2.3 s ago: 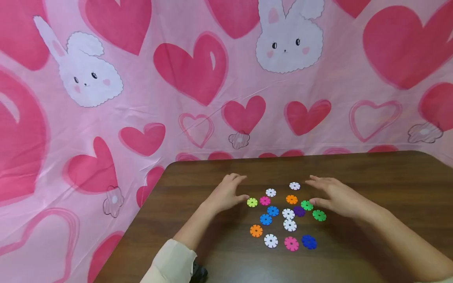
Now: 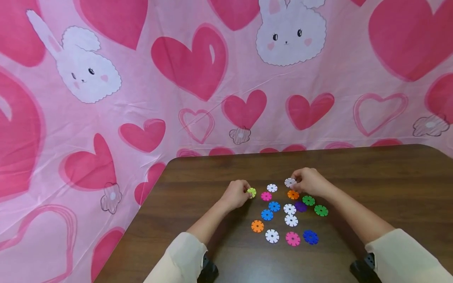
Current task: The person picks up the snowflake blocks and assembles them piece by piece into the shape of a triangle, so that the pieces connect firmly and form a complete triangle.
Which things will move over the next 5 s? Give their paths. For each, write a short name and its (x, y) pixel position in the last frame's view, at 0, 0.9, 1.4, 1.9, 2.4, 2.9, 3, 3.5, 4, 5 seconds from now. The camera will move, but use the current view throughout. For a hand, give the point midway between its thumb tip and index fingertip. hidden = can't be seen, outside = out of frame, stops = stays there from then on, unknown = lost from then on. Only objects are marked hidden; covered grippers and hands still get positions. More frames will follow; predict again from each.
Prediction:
yellow-green snowflake block: (251, 193) (263, 194) (266, 194) (267, 193) (266, 191) (264, 190) (264, 189) (264, 189) (264, 189) (267, 191)
white snowflake block: (290, 182) (278, 191) (277, 193) (276, 194) (276, 192) (274, 190) (273, 189) (273, 189) (273, 190) (276, 192)
green snowflake block: (321, 210) (321, 210) (321, 210) (321, 210) (321, 210) (321, 210) (321, 210) (320, 210) (308, 200) (287, 189)
left hand: (252, 196) (265, 196) (268, 196) stops
right hand: (293, 188) (279, 192) (280, 197) (280, 198) (284, 195) (315, 209) (318, 211) (323, 214) (312, 203) (291, 192)

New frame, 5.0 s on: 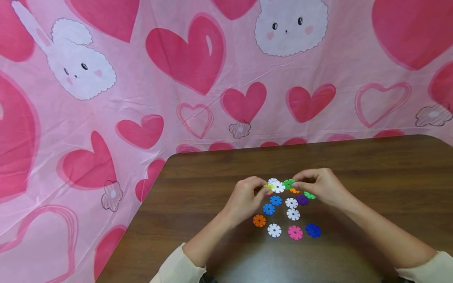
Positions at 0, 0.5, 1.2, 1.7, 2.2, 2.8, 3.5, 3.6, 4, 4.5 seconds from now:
yellow-green snowflake block: (269, 186) (269, 186) (261, 189) stops
white snowflake block: (278, 187) (278, 187) (271, 188) stops
green snowflake block: (289, 184) (286, 184) (281, 186) (278, 183) stops
green snowflake block: (310, 195) (310, 195) (310, 195) (310, 195) (310, 193) (310, 192) (294, 181) (293, 181) (291, 182) (288, 184)
right hand: (293, 186) (290, 187) (291, 188) (310, 188) (312, 196) (315, 192) (300, 182) (299, 182) (297, 184) (293, 188)

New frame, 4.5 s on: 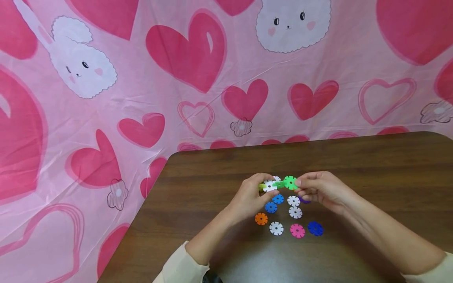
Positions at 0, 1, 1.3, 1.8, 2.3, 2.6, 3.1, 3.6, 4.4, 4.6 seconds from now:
yellow-green snowflake block: (262, 186) (263, 191) (262, 188) (258, 186) (257, 184) (257, 184) (256, 184) (254, 183) stops
white snowflake block: (270, 186) (270, 191) (268, 189) (264, 187) (263, 185) (262, 185) stops
green snowflake block: (280, 185) (279, 190) (277, 186) (273, 184) (272, 182) (271, 182) stops
green snowflake block: (290, 182) (288, 187) (287, 185) (283, 183) (283, 181) (282, 181) (282, 181) stops
purple snowflake block: (305, 200) (305, 200) (305, 200) (305, 200) (304, 197) (304, 196) (305, 195) (297, 177) (291, 178) (289, 179)
right hand: (296, 186) (295, 190) (293, 188) (295, 187) (305, 197) (305, 199) (308, 193) (304, 178) (296, 178) (295, 179)

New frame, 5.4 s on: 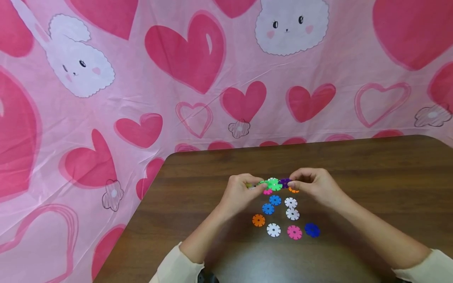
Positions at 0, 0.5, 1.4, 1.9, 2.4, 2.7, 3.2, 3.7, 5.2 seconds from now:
yellow-green snowflake block: (249, 186) (252, 170) (238, 158) (235, 154) (238, 152) (238, 152) (238, 152) (238, 152) (256, 163)
white snowflake block: (261, 176) (263, 171) (248, 162) (244, 159) (246, 158) (246, 158) (247, 158) (246, 159) (260, 169)
green snowflake block: (264, 182) (273, 171) (259, 165) (253, 164) (255, 164) (254, 164) (255, 164) (255, 164) (264, 172)
green snowflake block: (275, 185) (283, 172) (268, 167) (262, 168) (263, 168) (263, 169) (264, 169) (263, 170) (267, 176)
purple snowflake block: (285, 183) (294, 172) (278, 170) (272, 172) (272, 174) (272, 174) (273, 175) (272, 175) (273, 180)
orange snowflake block: (294, 189) (294, 189) (294, 189) (294, 189) (294, 187) (293, 187) (295, 187) (293, 184) (282, 176)
left hand: (269, 185) (257, 170) (271, 167) (264, 168) (265, 168) (265, 168) (266, 169) (265, 169) (272, 178)
right hand: (290, 184) (299, 173) (288, 174) (293, 185) (296, 191) (295, 190) (297, 189) (297, 183) (287, 177)

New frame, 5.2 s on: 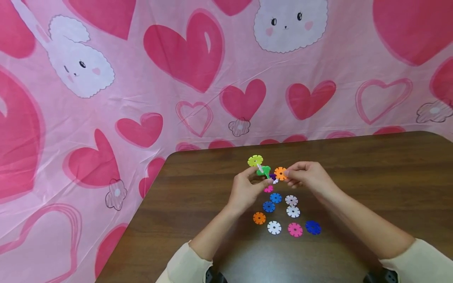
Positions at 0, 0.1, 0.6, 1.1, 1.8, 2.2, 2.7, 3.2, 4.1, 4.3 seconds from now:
yellow-green snowflake block: (256, 161) (257, 160) (262, 160) (254, 158) (253, 156) (252, 156) (252, 154) stops
orange snowflake block: (281, 174) (281, 175) (279, 179) (275, 178) (275, 176) (275, 177) (272, 178) stops
white snowflake block: (292, 200) (292, 200) (292, 200) (292, 200) (291, 200) (292, 200) (291, 192) (286, 171) (283, 173) (283, 174)
right hand: (287, 175) (286, 177) (284, 181) (284, 181) (292, 200) (294, 202) (296, 192) (291, 171) stops

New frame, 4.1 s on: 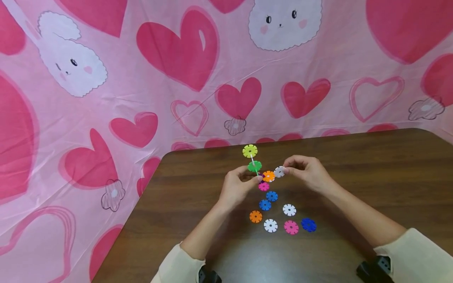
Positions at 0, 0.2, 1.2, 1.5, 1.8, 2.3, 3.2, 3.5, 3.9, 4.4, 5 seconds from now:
yellow-green snowflake block: (250, 151) (250, 151) (249, 151) (251, 151) (250, 152) (250, 153) (243, 148) stops
white snowflake block: (253, 160) (252, 160) (252, 160) (253, 160) (253, 160) (252, 161) (246, 157) stops
green snowflake block: (255, 167) (254, 167) (254, 166) (256, 167) (254, 167) (254, 168) (248, 165) stops
purple snowflake block: (260, 177) (260, 177) (259, 177) (261, 176) (259, 177) (260, 177) (251, 177) stops
white snowflake block: (280, 171) (279, 172) (277, 173) (278, 174) (277, 174) (276, 174) (271, 173) stops
white snowflake block: (290, 210) (290, 210) (290, 210) (290, 210) (290, 210) (290, 210) (290, 210) (290, 210) (288, 210) (290, 202) (283, 170)
right hand: (284, 170) (284, 170) (282, 171) (282, 172) (282, 173) (280, 172) (281, 183) (287, 206) (289, 213) (292, 202) (288, 170)

